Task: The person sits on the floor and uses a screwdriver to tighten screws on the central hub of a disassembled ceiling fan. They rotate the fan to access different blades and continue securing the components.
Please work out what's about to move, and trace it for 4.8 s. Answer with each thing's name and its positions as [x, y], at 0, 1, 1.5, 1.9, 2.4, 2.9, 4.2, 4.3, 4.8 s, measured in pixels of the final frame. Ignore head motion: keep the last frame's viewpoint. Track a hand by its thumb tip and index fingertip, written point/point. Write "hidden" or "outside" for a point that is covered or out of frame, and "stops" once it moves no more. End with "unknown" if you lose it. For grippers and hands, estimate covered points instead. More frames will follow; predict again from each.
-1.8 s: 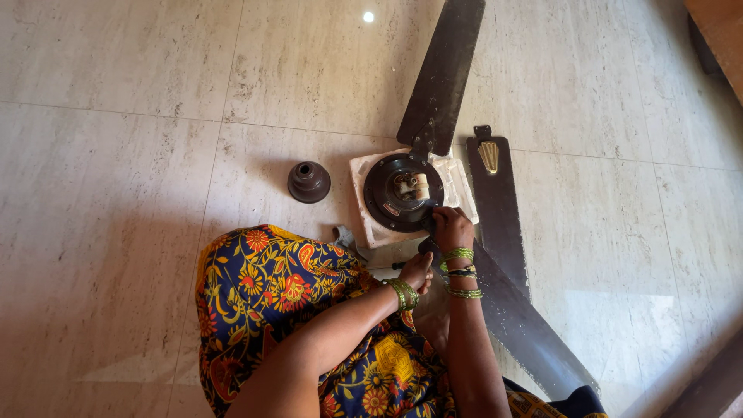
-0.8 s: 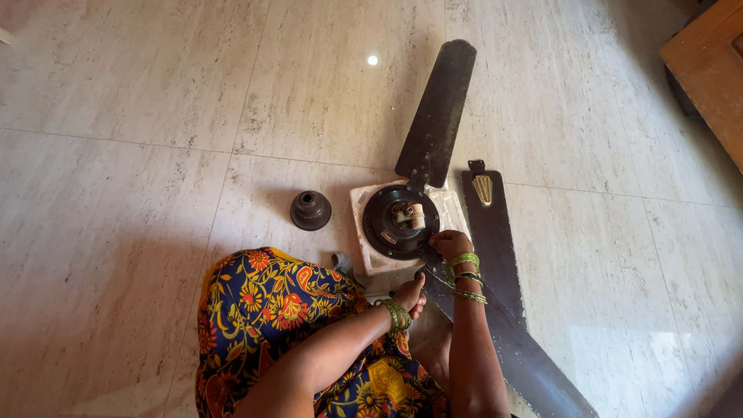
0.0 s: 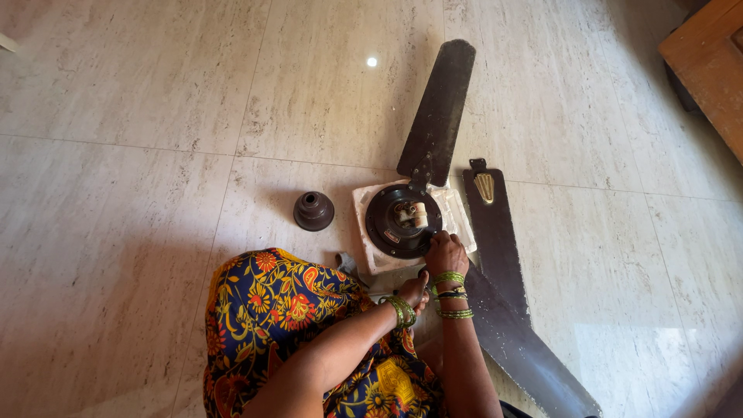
left hand: [425, 271]/[431, 286] [424, 270]/[429, 289] [425, 270]/[431, 288] [423, 266]/[428, 295] [420, 236]/[436, 254] [418, 205]/[446, 217] [424, 272]/[429, 278] stops
right hand: [433, 239]/[436, 241] [433, 241]/[436, 237] [434, 240]/[440, 241] [435, 239]/[441, 241] [440, 236]/[450, 231] [437, 236]/[435, 228] [426, 248]/[427, 246] stops

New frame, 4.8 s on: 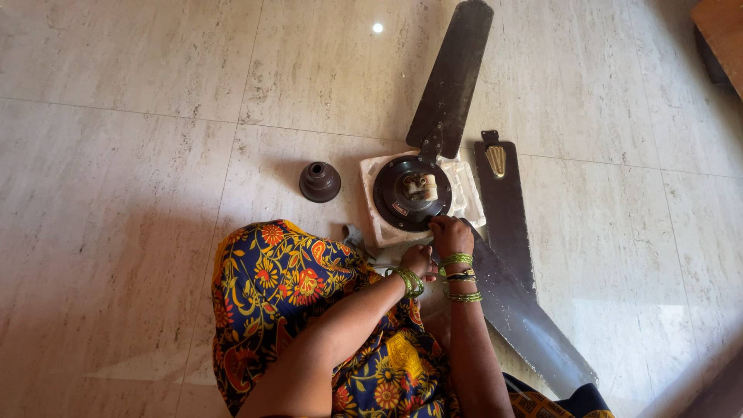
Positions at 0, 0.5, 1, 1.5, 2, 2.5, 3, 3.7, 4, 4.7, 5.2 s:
black-handled screwdriver: hidden hidden hidden hidden [419, 262] [422, 237] [457, 207] [453, 210] [453, 209] stops
left hand: [430, 246]/[434, 251] [429, 247]/[433, 252] [429, 246]/[433, 252] [431, 246]/[432, 250] [409, 257]/[406, 260] [403, 242]/[402, 239] [446, 220]/[448, 207] [428, 190]/[430, 176] [429, 191]/[429, 177] [428, 193]/[428, 180] [405, 189]/[398, 174]
right hand: [431, 222]/[434, 220] [433, 223]/[435, 220] [429, 223]/[437, 224] [431, 222]/[440, 224] [461, 200]/[466, 206] [459, 210]/[457, 203] [465, 211]/[461, 186] [458, 209]/[455, 195] stops

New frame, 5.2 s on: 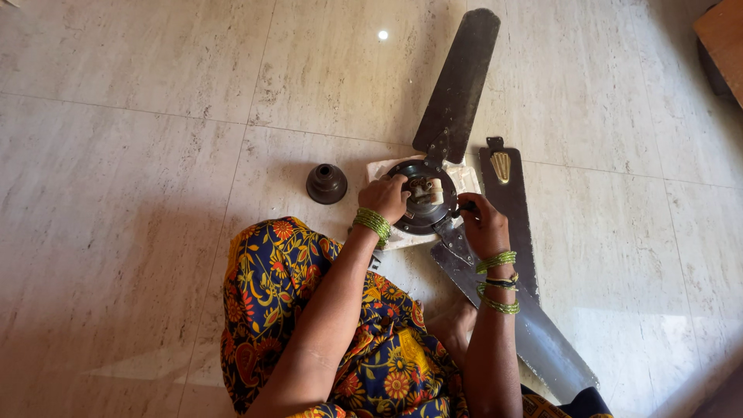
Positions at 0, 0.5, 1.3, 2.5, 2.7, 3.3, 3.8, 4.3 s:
left hand: [409, 193]/[403, 178] [409, 198]/[404, 184] [410, 199]/[405, 184] [425, 239]/[417, 232] stops
right hand: [464, 211]/[462, 196] [460, 210]/[459, 196] [458, 211]/[457, 196] [456, 199]/[454, 181] stops

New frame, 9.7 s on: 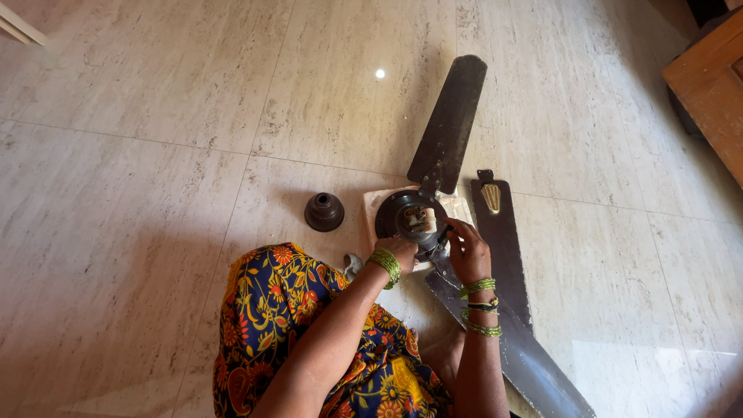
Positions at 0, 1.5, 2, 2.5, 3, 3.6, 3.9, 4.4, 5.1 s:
black-handled screwdriver: [445, 236] [448, 233] [447, 233] [446, 235] [448, 236] [446, 239] [444, 237] [447, 234] [483, 225]
left hand: [417, 264]/[409, 258] [432, 278]/[428, 274] stops
right hand: [451, 232]/[446, 217] [448, 231]/[447, 216] [450, 229]/[447, 217] [444, 234]/[447, 223] [447, 235]/[444, 215] [452, 236]/[443, 218] [449, 233]/[444, 218] [449, 233]/[445, 217] [493, 223]/[500, 210]

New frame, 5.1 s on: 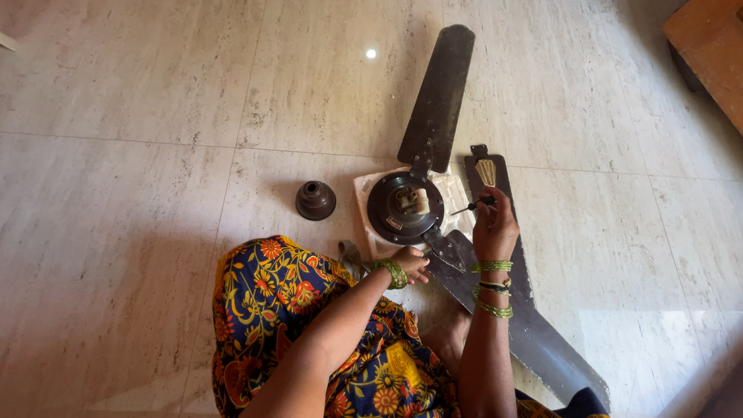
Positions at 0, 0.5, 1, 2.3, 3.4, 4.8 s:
black-handled screwdriver: [472, 206] [456, 215] [452, 217] [447, 213] stops
right hand: [483, 203]/[489, 189] [463, 210]/[468, 197] [462, 215]/[458, 199] [455, 206]/[452, 191] stops

